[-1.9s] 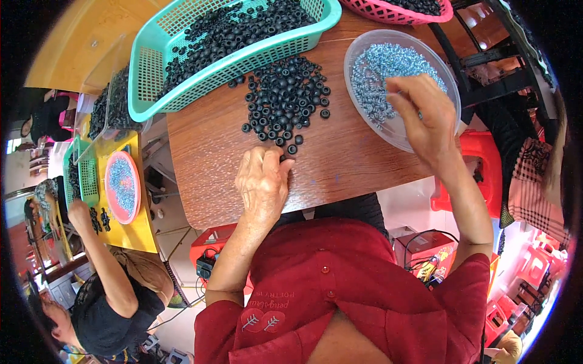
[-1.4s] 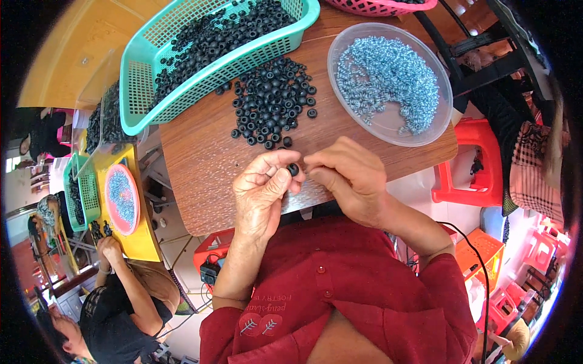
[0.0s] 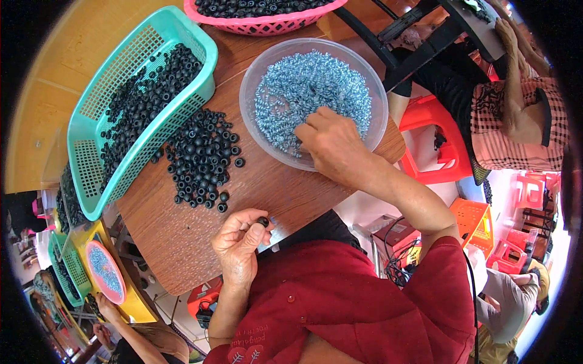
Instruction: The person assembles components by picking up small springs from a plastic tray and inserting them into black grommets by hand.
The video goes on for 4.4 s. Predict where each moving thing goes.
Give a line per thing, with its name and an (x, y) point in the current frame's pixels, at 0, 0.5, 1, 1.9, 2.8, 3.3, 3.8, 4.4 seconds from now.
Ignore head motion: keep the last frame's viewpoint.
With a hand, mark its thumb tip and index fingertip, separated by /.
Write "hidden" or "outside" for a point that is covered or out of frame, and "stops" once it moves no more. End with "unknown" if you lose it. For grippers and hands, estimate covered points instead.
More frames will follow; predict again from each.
right hand: (309, 146)/(305, 137) (303, 135)/(299, 124) (333, 141)/(326, 132) (311, 153)/(302, 146) (348, 151)/(341, 147) (338, 145)/(335, 138) (315, 134)/(319, 130) (316, 149)/(313, 147)

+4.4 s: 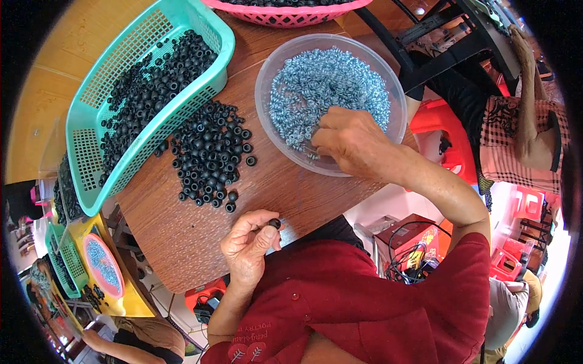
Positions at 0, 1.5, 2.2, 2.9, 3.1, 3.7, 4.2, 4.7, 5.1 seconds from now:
black grommet: (274, 224) (274, 224) (274, 224) (274, 224) (274, 224) (270, 221) (273, 223) (272, 224) (257, 234)
small bluish metal spring: hidden hidden hidden hidden hidden (309, 171) (280, 222) (262, 228) (248, 233)
left hand: (272, 230)/(269, 217) (272, 231)/(269, 217) (272, 229)/(269, 217) (272, 229)/(269, 217) (271, 229)/(269, 216) (267, 224)/(267, 213) (269, 230)/(268, 213) (271, 233)/(269, 214) (255, 239)/(256, 225)
right hand: (331, 152)/(329, 149) (333, 154)/(328, 149) (326, 153)/(320, 148) (323, 156)/(319, 150) (322, 157)/(322, 151) (320, 175)/(322, 168) (288, 230)/(288, 221) (278, 226)/(286, 225) (264, 232)/(275, 231)

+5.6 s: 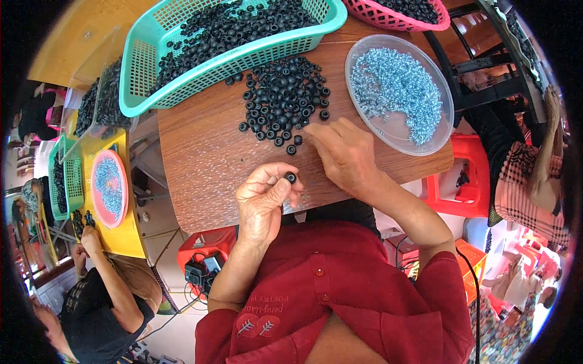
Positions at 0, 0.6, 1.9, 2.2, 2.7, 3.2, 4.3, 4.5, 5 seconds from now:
black grommet: (290, 177) (288, 178) (307, 171) (312, 170) (315, 170) (319, 173) (321, 169) stops
small bluish metal spring: (291, 177) (289, 177) (308, 171) (312, 170) hidden hidden hidden hidden hidden
left hand: (284, 181)/(290, 172) (283, 181)/(287, 170) (301, 176)/(304, 161) (308, 176)/(308, 160) (313, 175)/(313, 161) (316, 178)/(315, 164) (318, 174)/(321, 161) (316, 171)/(318, 164) (317, 163)/(319, 158)
right hand: (317, 143)/(312, 133) (308, 147)/(312, 144) (326, 172)/(317, 161) (327, 173)/(325, 162) (328, 180)/(329, 168) (332, 177)/(330, 167) (337, 179)/(333, 161) (333, 179)/(328, 161) (324, 181)/(329, 153)

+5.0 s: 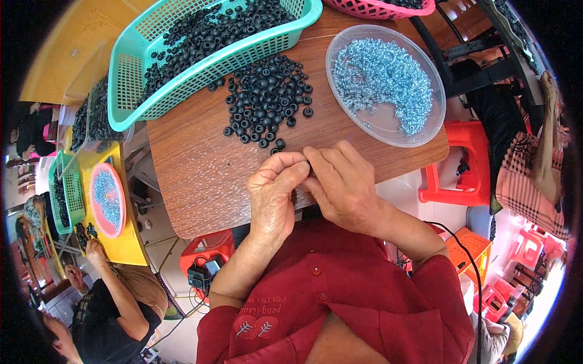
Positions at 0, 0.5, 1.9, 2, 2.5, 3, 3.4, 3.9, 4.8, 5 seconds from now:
left hand: (299, 163)/(302, 158) (300, 170)/(313, 172) (270, 170)/(268, 159) (269, 169)/(263, 158) (289, 166)/(293, 149) (291, 166)/(292, 148) (291, 165)/(289, 147) stops
right hand: (308, 181)/(310, 153) (313, 182)/(315, 162) outside outside (392, 118)/(389, 107) (366, 110)/(368, 105) (395, 113)/(395, 105) (392, 112)/(395, 109) (386, 107)/(387, 100) (388, 116)/(389, 113)

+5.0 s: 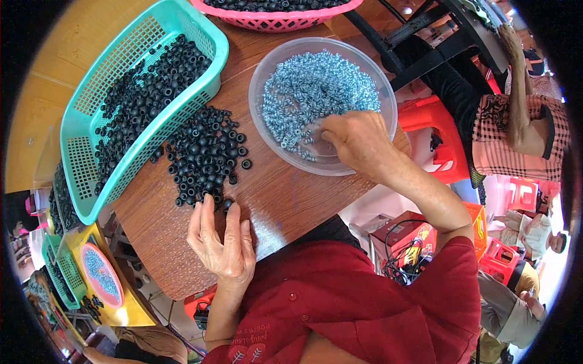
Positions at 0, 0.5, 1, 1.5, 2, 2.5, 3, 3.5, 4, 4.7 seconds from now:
black grommet: (227, 213) (227, 213) (227, 213) (227, 213) (227, 213) (227, 213) (227, 211) (230, 236) (233, 237) (238, 231)
small bluish metal spring: hidden hidden hidden hidden (268, 235) (267, 241) (263, 234) (253, 236) (240, 238) (244, 233)
left hand: (243, 222)/(232, 208) (244, 234)/(235, 223) outside/(274, 331) outside (274, 244)/(269, 240) (260, 242)/(269, 243) (231, 216)/(221, 209) (228, 242)/(229, 226) (231, 244)/(230, 226) (236, 236)/(236, 218)
right hand: (334, 139)/(334, 135) (337, 134)/(338, 129) (323, 137)/(328, 131) (330, 127)/(336, 126) (284, 239)/(283, 239) (273, 246)/(272, 242) (272, 237)/(273, 232) (262, 239)/(263, 234) (249, 244)/(254, 239) (254, 235)/(256, 232)

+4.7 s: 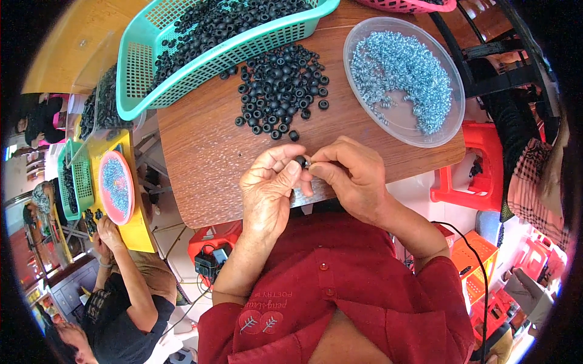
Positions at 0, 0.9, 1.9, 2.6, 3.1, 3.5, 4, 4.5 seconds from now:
black grommet: (300, 162) (301, 162) (286, 159) (255, 158) stops
small bluish metal spring: (307, 165) (307, 163) hidden (258, 157) stops
left hand: (296, 166)/(300, 150) (299, 168)/(299, 154) (283, 163)/(286, 152) (250, 163)/(256, 155) stops
right hand: (316, 170)/(319, 167) (313, 168)/(314, 162) (304, 183)/(292, 160) (271, 95)/(257, 93) (240, 112)/(243, 108) (240, 116)/(242, 111) (239, 110)/(241, 104) (269, 150)/(261, 148)

